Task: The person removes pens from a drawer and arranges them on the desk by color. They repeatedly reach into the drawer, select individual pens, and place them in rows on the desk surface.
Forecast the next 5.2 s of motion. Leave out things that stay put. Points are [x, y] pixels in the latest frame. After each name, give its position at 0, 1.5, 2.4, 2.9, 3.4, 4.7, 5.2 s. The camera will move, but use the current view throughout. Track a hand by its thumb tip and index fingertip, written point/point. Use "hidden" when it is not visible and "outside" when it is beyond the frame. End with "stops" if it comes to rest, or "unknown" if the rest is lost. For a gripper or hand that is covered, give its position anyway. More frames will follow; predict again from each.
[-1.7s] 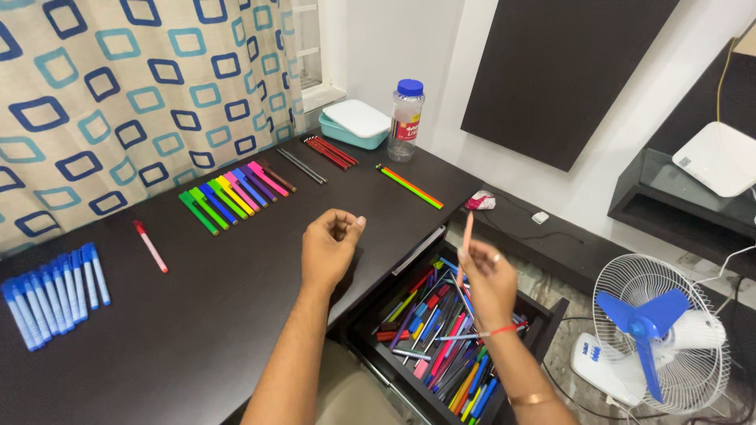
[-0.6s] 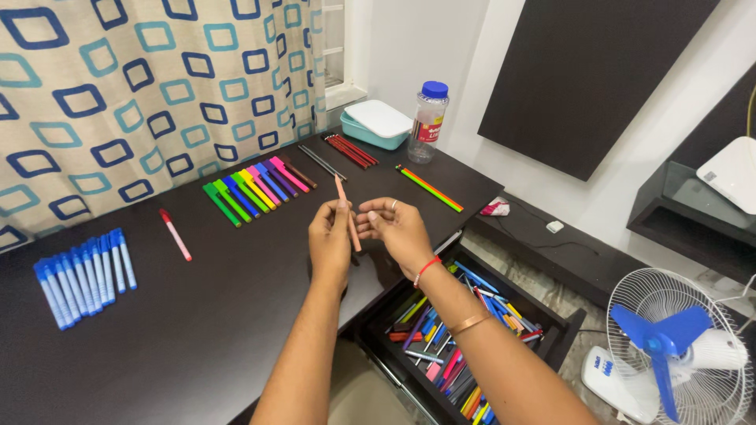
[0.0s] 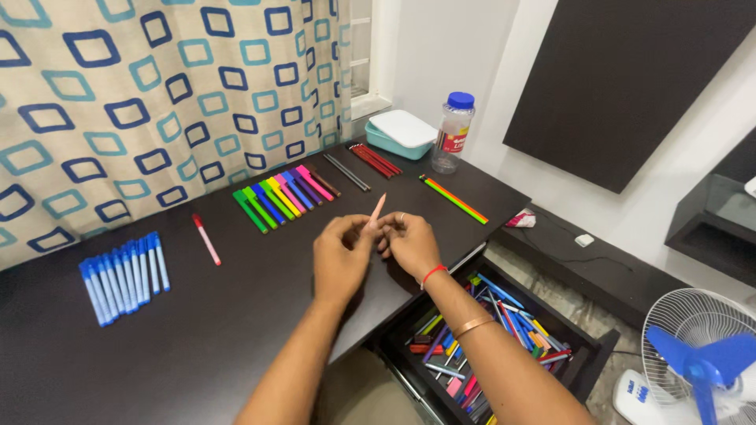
peach pen: [372, 221] [260, 259] [256, 264] [251, 260] [254, 267] [265, 260] [265, 260]
left hand: [369, 224]/[366, 221] [272, 256]/[269, 246] [265, 248]/[261, 238] [270, 254]/[267, 246] [269, 256]/[267, 251] [286, 245]/[281, 240] [432, 269]/[432, 254]
right hand: [384, 226]/[376, 226] [382, 229]/[374, 230] [382, 229]/[375, 229] [382, 231]/[375, 231] [382, 231]/[374, 232] [456, 272]/[447, 266] [502, 345]/[494, 341]

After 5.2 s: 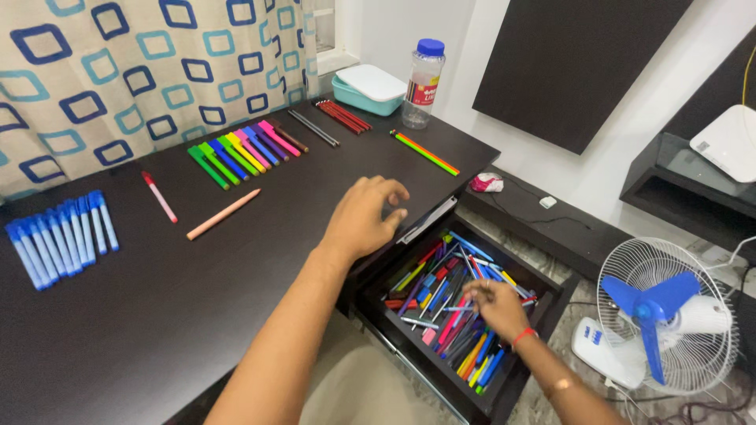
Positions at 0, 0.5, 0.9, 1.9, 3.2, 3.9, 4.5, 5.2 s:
peach pen cap: hidden hidden hidden hidden [485, 283] [481, 281] [408, 163] [324, 162]
left hand: [401, 214]/[401, 199] [381, 189]/[377, 187] [380, 191]/[376, 191] [380, 192]/[375, 193] [382, 194]/[376, 195] [380, 193]/[374, 195] [350, 173]/[348, 174] [309, 163]/[306, 167]
right hand: [472, 294]/[464, 292] [465, 304]/[453, 295] [479, 315]/[464, 308] [484, 304]/[499, 280] [483, 298]/[487, 276] [482, 282]/[479, 271] [409, 163]/[411, 151] [320, 167]/[324, 156]

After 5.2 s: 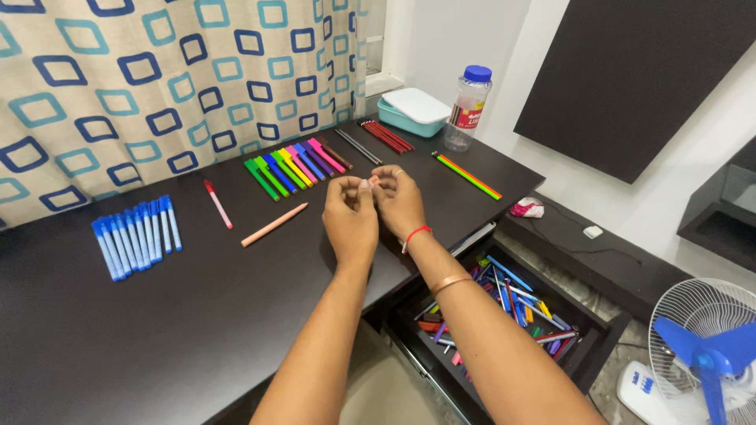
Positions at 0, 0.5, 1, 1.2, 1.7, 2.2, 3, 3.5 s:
peach pen: [274, 224] [274, 224] [274, 224] [279, 224] [304, 213] [318, 220] stops
peach pen cap: [374, 181] [370, 189] [373, 186] [373, 184] [362, 189] [361, 195] [341, 205] [338, 208]
left hand: [364, 181]/[360, 185] [289, 198]/[279, 187] [286, 215]/[276, 197] [288, 221]/[284, 213] [308, 214]/[305, 205] [320, 221]/[317, 213] [319, 223]/[317, 213] [314, 224]/[313, 216]
right hand: [371, 185]/[375, 175] [369, 189]/[365, 176] [363, 194]/[363, 176] [368, 190]/[367, 170] [363, 197]/[362, 186] [361, 203]/[355, 191] [356, 209]/[350, 181] [356, 209]/[347, 192]

